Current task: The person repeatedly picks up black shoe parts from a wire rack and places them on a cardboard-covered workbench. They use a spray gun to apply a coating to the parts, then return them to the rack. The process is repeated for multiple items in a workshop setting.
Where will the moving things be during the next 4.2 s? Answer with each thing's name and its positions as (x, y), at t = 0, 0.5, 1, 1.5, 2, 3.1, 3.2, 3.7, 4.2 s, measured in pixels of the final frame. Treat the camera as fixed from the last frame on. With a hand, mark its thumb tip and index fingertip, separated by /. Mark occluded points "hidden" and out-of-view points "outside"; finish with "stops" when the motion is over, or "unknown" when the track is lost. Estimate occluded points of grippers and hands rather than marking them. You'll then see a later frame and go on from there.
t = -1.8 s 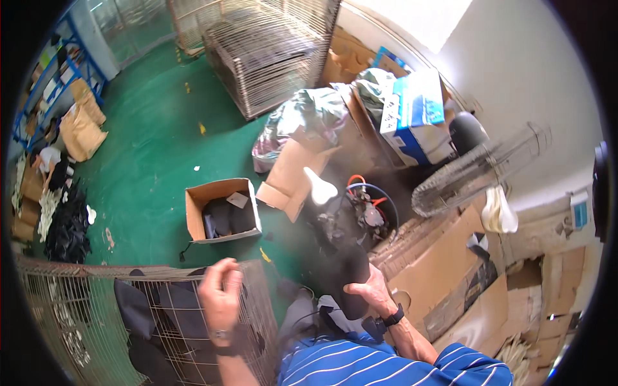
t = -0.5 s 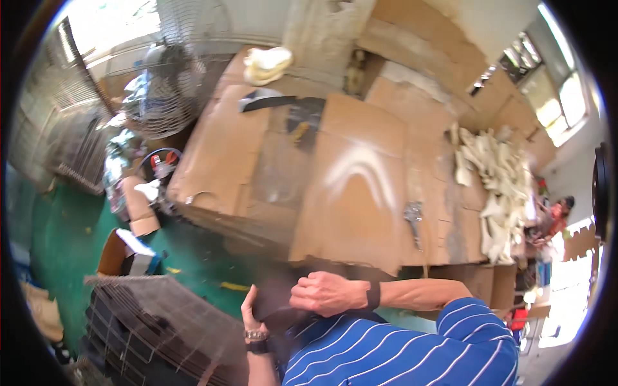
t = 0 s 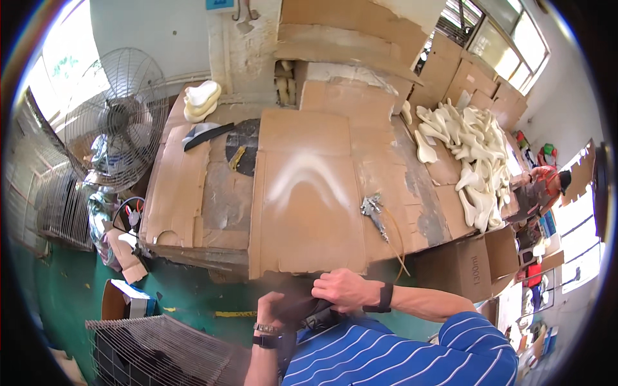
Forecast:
stack of black fabric covers: (301, 303) (311, 201) (307, 220) (303, 216) (306, 214) (307, 216) (307, 216) (307, 216) (314, 214)
left hand: (278, 294)/(284, 291) (296, 206)/(296, 196) (296, 238)/(282, 223) (296, 238)/(285, 223) (302, 236)/(288, 222) (300, 232)/(289, 218) (302, 233)/(289, 218) (300, 230)/(287, 220) (311, 231)/(295, 213)
right hand: (331, 302)/(322, 294) (342, 206)/(339, 200) (335, 246)/(327, 232) (315, 212)/(310, 197) (316, 225)/(310, 217) (292, 216)/(287, 211) (292, 211)/(286, 205) (305, 219)/(298, 205) (291, 198)/(298, 182)

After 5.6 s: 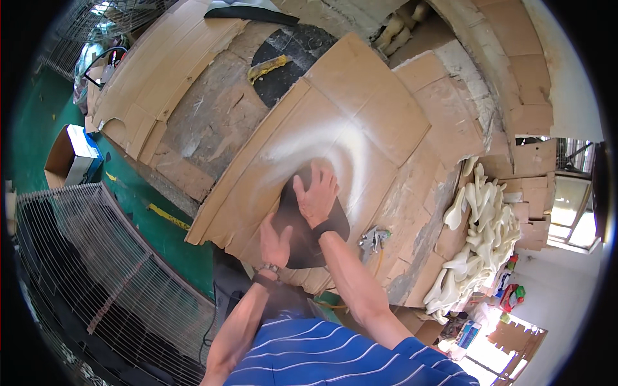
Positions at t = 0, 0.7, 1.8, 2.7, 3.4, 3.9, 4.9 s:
stack of black fabric covers: (307, 220) (304, 219) (306, 225) (301, 206) stops
metal spray gun: (373, 240) (373, 240) (373, 240) (373, 240) (378, 238) (381, 249) outside
left hand: (290, 229)/(271, 214) (286, 236)/(268, 221) (292, 244)/(276, 225) (275, 208)/(265, 182) (294, 233)/(294, 204) (291, 229)/(293, 199) (268, 237)/(278, 228)
right hand: (296, 179)/(314, 165) (314, 194)/(330, 179) (315, 206)/(328, 192) (317, 180)/(333, 172) (358, 238)/(372, 233) (368, 256)/(380, 248) outside

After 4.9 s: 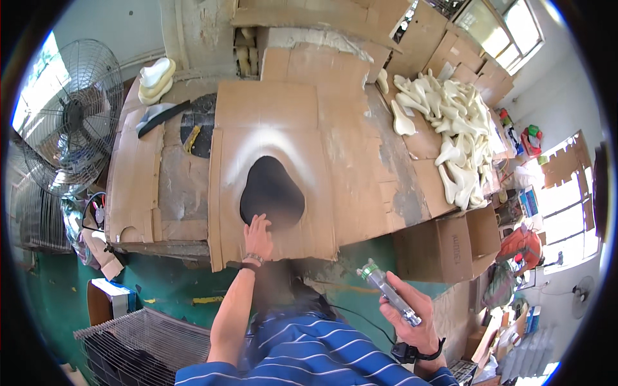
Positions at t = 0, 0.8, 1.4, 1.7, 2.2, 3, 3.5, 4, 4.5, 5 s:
black fabric cover: (272, 194) (272, 194) (272, 194) (272, 194) (272, 194) (272, 194) (272, 194) (274, 196) (276, 181) (261, 194)
metal spray gun: (388, 291) (397, 297) (402, 287) (392, 298) (407, 294) (418, 299) (419, 280) (419, 256) (390, 245) (368, 219)
left hand: (267, 235)/(268, 224) (234, 320)/(235, 317) (233, 300)/(232, 296) (236, 306)/(236, 303) (234, 291)/(234, 287) (247, 227)/(242, 218) (247, 228)/(240, 219) (246, 221)/(234, 210) (246, 190)/(249, 186) (238, 220)/(237, 213)
right hand: (381, 308)/(391, 275) (392, 312)/(395, 281) (393, 304)/(400, 274) (384, 313)/(389, 284) (398, 314)/(404, 284) (410, 317)/(413, 289) (411, 299)/(415, 269) (411, 274)/(415, 246) (390, 261)/(387, 234) (366, 229)/(363, 208)

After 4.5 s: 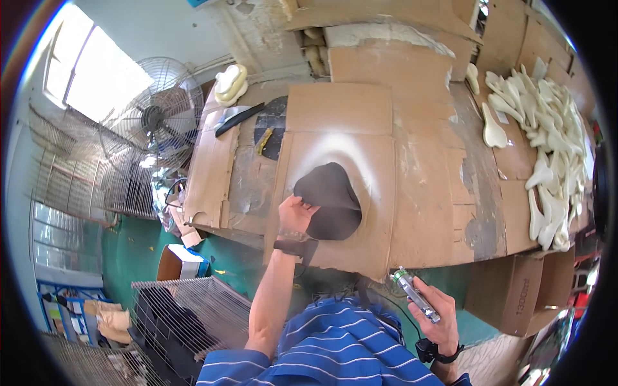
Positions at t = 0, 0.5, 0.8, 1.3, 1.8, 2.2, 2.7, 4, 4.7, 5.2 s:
black fabric cover: (324, 193) (319, 201) (316, 207) (317, 202) (267, 222) (172, 304) (142, 326) (164, 331) stops
metal spray gun: (413, 293) (409, 253) (404, 231) (407, 214) stops
wire drying rack: (183, 328) (183, 328) (183, 328) (183, 328) (183, 328) (183, 328) (183, 328) (183, 328) (178, 376) (184, 384)
left hand: (298, 197)/(301, 194) (294, 222)/(296, 215) (296, 221)/(293, 215) (300, 205)/(300, 195) (250, 241)/(245, 222) (178, 325)/(164, 308) (140, 339)/(135, 339) (169, 330)/(164, 333) (181, 362)/(179, 369) (259, 385)/(271, 370)
right hand: (411, 309)/(417, 280) (406, 263)/(408, 239) (405, 238)/(406, 219) (375, 237)/(372, 223) (330, 230)/(325, 211) (341, 224)/(332, 206) (353, 283)/(352, 273) (170, 285)/(164, 285) (140, 278)/(141, 271) (139, 276)/(145, 275)

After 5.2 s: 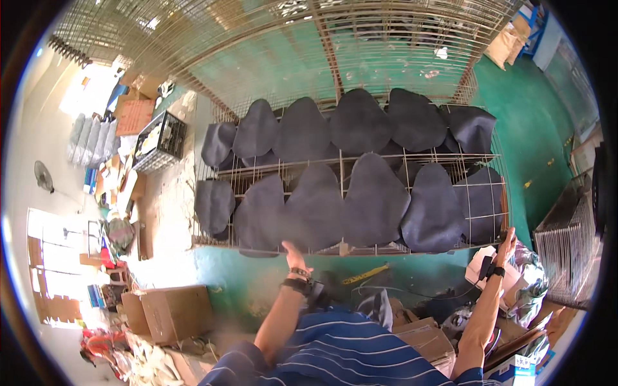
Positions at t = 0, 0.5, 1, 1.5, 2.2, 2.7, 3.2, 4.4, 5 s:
wire drying rack: (343, 179) (353, 180) (341, 190) (340, 342) stops
left hand: (277, 241)/(288, 250) (249, 225)/(258, 224) (241, 199)/(248, 203) (236, 197)/(248, 201) (303, 351)/(314, 355) outside outside (288, 384)/outside (327, 339)/(331, 338)
right hand: (513, 229)/(507, 231) (482, 262)/(482, 256) (446, 279)/(446, 282) (354, 330)/(361, 327) (251, 385)/outside outside (216, 378)/(212, 378) outside outside

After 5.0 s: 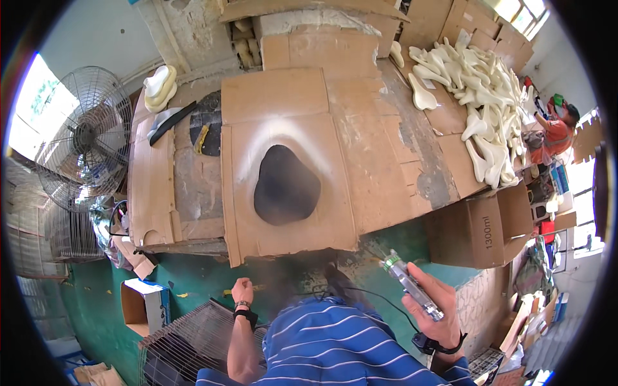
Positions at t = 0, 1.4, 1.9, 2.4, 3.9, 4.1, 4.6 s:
black fabric cover: (286, 186) (286, 186) (286, 186) (283, 185) (152, 381) (160, 372) (160, 372)
metal spray gun: (410, 285) (428, 279) (446, 275) (442, 251) (292, 315) (282, 319) hidden
left hand: (250, 282)/(247, 280) (261, 232)/(256, 229) (267, 220)/(259, 213) (263, 211)/(256, 208) outside (173, 374)/outside unknown
right hand: (404, 302)/(411, 265) (423, 298)/(423, 266) (443, 289)/(442, 258) (440, 269)/(439, 237) (295, 327)/(280, 315) (289, 333)/(272, 320) (237, 364)/(223, 357)

